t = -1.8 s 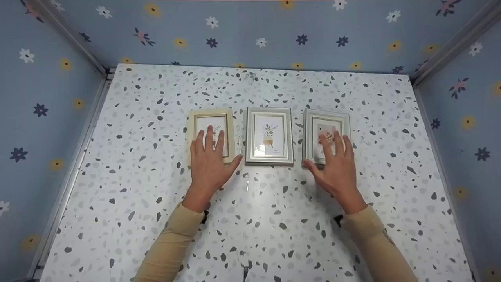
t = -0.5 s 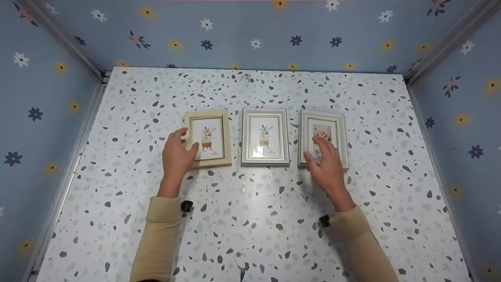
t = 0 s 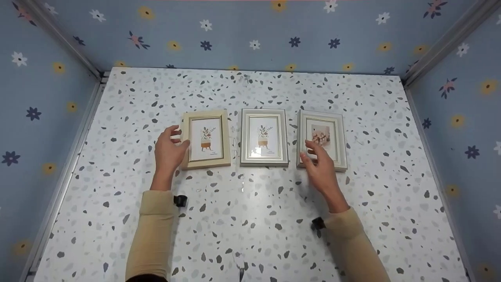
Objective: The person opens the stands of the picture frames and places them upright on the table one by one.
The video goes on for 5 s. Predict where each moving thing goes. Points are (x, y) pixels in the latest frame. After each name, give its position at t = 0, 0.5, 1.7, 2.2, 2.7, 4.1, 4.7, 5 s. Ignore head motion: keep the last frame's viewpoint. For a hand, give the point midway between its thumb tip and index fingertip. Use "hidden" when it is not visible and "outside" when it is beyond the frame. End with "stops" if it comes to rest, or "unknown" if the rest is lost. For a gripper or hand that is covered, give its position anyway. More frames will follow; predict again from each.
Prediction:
cream wooden picture frame: (206, 138) (206, 138) (205, 139) (206, 139) (209, 142) (214, 144) (227, 148) (233, 149)
left hand: (178, 129) (181, 132) (180, 132) (179, 128) (181, 130) (186, 133) (198, 136) (204, 137)
right hand: (298, 143) (296, 145) (292, 149) (289, 148) (284, 150) (282, 151) stops

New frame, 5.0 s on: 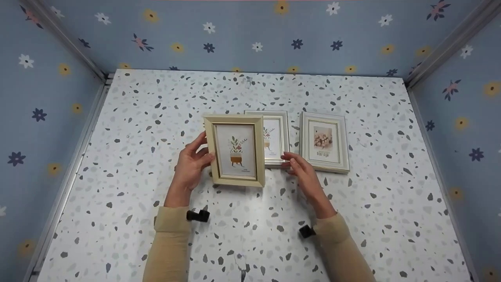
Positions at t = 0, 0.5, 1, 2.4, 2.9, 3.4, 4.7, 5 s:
cream wooden picture frame: (235, 150) (242, 154) (254, 158) (249, 169) stops
left hand: (206, 139) (215, 140) (228, 142) (238, 143) (239, 144) (239, 144) (235, 148) (233, 148)
right hand: (281, 153) (275, 154) (268, 159) (253, 170) (250, 172) (250, 172) (258, 171) (257, 169)

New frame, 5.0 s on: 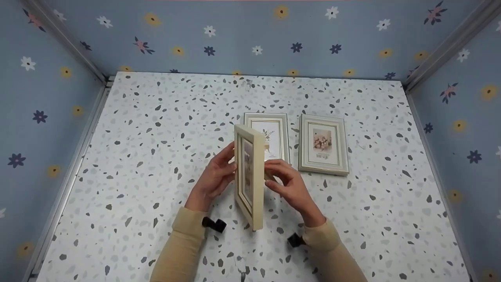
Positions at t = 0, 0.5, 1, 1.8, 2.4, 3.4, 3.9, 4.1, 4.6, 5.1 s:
cream wooden picture frame: (248, 172) (250, 172) (253, 171) (255, 165) (253, 164) (225, 149) (214, 142) (212, 142) (209, 132) (207, 131)
left hand: (233, 150) (233, 151) (231, 150) (226, 150) (222, 153) (194, 140) (183, 133) (181, 132) (180, 123) (177, 122)
right hand: (257, 171) (260, 168) (273, 162) (281, 160) (275, 156) (246, 138) (235, 130) (232, 130) (231, 123) (228, 120)

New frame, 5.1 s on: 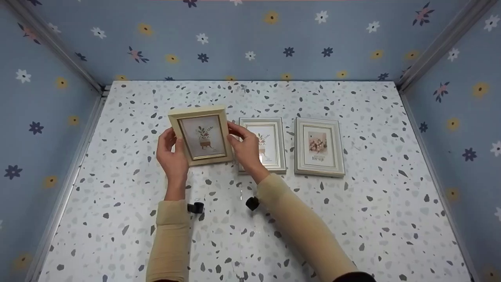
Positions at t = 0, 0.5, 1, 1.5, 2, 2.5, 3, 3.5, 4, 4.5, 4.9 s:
silver picture frame with potted plant print: (263, 145) (263, 145) (263, 145) (263, 145) (263, 145) (263, 145) (263, 145) (248, 148) stops
left hand: (172, 129) (173, 131) (172, 137) (185, 141) (210, 146) (236, 150) (243, 144) (246, 142) (243, 141) stops
right hand: (222, 126) (221, 128) (232, 131) (248, 133) (262, 133) (271, 135) (276, 136) stops

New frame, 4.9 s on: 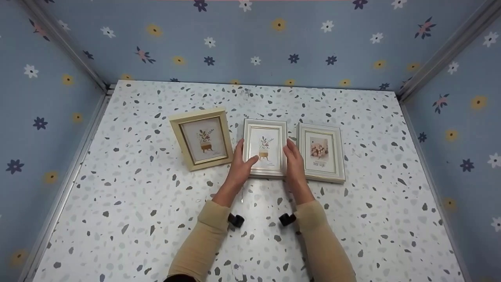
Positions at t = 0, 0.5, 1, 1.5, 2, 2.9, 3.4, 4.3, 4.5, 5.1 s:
silver picture frame with potted plant print: (265, 148) (265, 146) (268, 147) (270, 149) (269, 150) (268, 153) (267, 156) (265, 158) (264, 158) (261, 162)
right hand: (281, 139) (283, 139) (285, 141) (286, 141) (287, 143) (288, 148) (284, 151) (287, 150) (286, 150) (272, 159)

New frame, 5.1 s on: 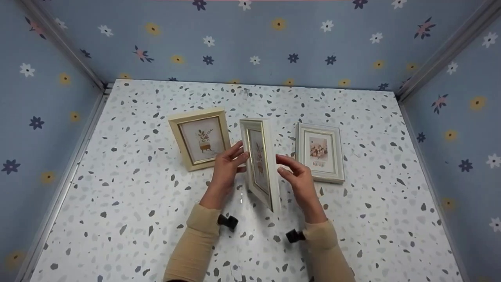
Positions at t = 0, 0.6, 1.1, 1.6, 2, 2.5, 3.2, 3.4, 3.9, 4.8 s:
right hand: (272, 159) (261, 168) (262, 168) (268, 166) (272, 165) (273, 166) (272, 164) (274, 161) (285, 156) (289, 155)

